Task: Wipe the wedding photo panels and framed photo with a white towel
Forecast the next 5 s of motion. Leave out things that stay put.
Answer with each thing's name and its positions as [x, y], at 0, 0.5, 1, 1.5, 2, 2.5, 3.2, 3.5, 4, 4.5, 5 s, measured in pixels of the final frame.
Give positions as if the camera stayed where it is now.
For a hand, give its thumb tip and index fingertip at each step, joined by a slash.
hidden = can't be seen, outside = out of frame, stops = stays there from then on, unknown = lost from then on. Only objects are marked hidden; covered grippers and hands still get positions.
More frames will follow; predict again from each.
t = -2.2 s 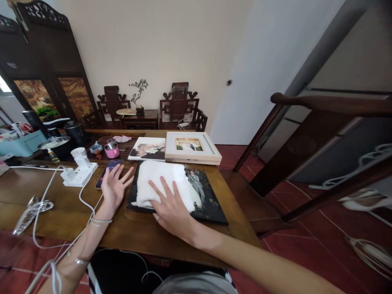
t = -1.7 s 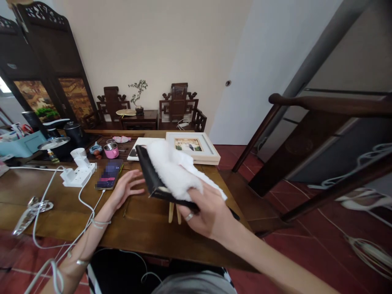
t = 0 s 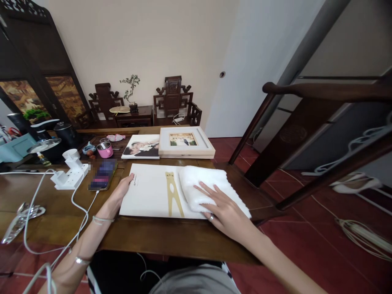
white folded towel: [209, 189] [206, 188] [204, 191] [196, 170] [208, 199] [196, 171] [193, 172] [194, 194] [178, 171] [180, 204] [170, 171]
left hand: [137, 174]/[141, 175] [144, 185]/[137, 177] [147, 188]/[146, 178] [141, 185]/[143, 175] stops
right hand: [207, 207]/[199, 210] [200, 208]/[197, 213] [200, 213]/[199, 220] [188, 184]/[184, 185] [201, 223]/[198, 226] [187, 186]/[183, 186] [177, 185]/[176, 181] [180, 217]/[177, 215] [165, 187]/[162, 184] [167, 234]/[168, 234] [157, 188]/[156, 184]

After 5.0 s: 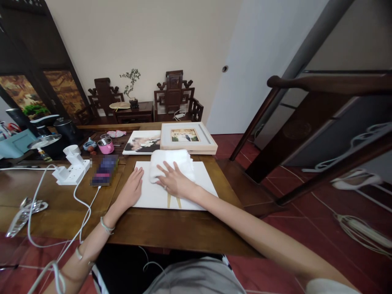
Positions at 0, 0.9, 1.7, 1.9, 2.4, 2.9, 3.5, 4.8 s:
white folded towel: [172, 167] [165, 167] [166, 166] [155, 177] [169, 171] [156, 160] [211, 195] [196, 165]
left hand: [142, 180]/[145, 170] [142, 180]/[146, 170] [139, 174]/[141, 166] [130, 169]/[133, 161] [142, 178]/[145, 171] [144, 181]/[148, 173] stops
right hand: [159, 183]/[158, 179] [150, 182]/[149, 177] [150, 181]/[150, 177] [143, 196]/[141, 191] [158, 187]/[156, 188] [145, 164]/[146, 169] [203, 221]/[202, 227] [195, 182]/[187, 181]

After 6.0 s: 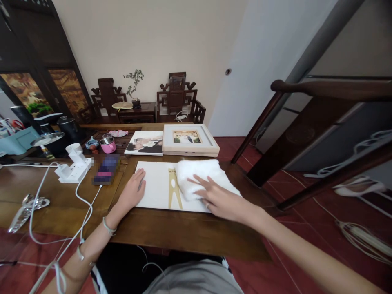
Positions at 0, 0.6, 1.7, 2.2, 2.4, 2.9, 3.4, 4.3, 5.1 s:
white folded towel: [204, 179] [193, 169] [172, 162] [176, 200] [174, 196] [166, 166] [170, 193] [173, 183] [189, 162]
right hand: [208, 201]/[193, 199] [189, 187]/[176, 180] [167, 180]/[157, 173] [165, 233]/[158, 221] [164, 226]/[156, 215] [160, 182]/[152, 176] [162, 220]/[153, 211] [174, 204]/[159, 199] [188, 173]/[175, 171]

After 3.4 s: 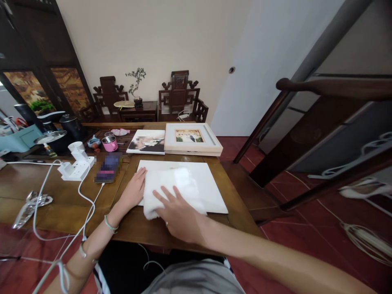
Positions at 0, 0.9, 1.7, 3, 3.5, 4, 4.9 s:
white folded towel: [172, 192] [175, 182] [191, 162] [218, 204] [200, 166] [213, 194] [213, 197]
right hand: [164, 219]/[155, 210] [176, 204]/[161, 198] [190, 172]/[177, 170] [228, 234]/[206, 232] [198, 182]/[185, 177] [216, 221]/[199, 215] [217, 228]/[201, 225]

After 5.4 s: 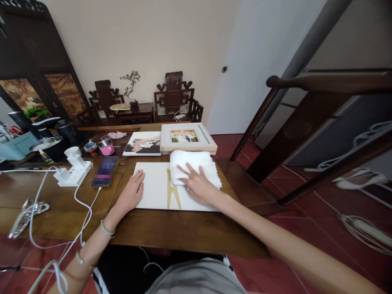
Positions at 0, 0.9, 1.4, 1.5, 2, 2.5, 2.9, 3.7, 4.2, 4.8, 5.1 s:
white folded towel: [194, 169] [180, 164] [186, 200] [185, 196] [174, 170] [177, 194] [168, 168] [169, 170] [170, 193] [153, 162] [179, 162]
right hand: [193, 188]/[179, 182] [179, 182]/[165, 175] [184, 234]/[169, 224] [183, 224]/[167, 216] [168, 192]/[158, 184] [172, 223]/[161, 214] [160, 187]/[154, 182] [157, 188]/[153, 183] [165, 220]/[155, 213] [146, 172]/[139, 172] [175, 172]/[165, 170]

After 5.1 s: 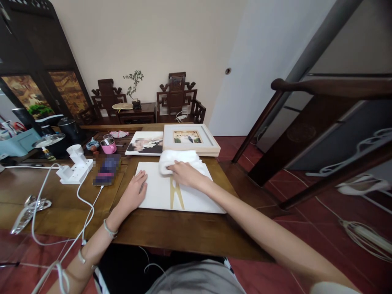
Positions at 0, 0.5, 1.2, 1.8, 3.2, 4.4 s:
white folded towel: [182, 163] [215, 198] [202, 171] [204, 176] [186, 179] [183, 204]
right hand: [177, 173]/[167, 170] [224, 226]/[201, 221] [205, 188]/[189, 185] [207, 196]/[190, 193] [184, 203]/[168, 194] [176, 239]/[164, 226]

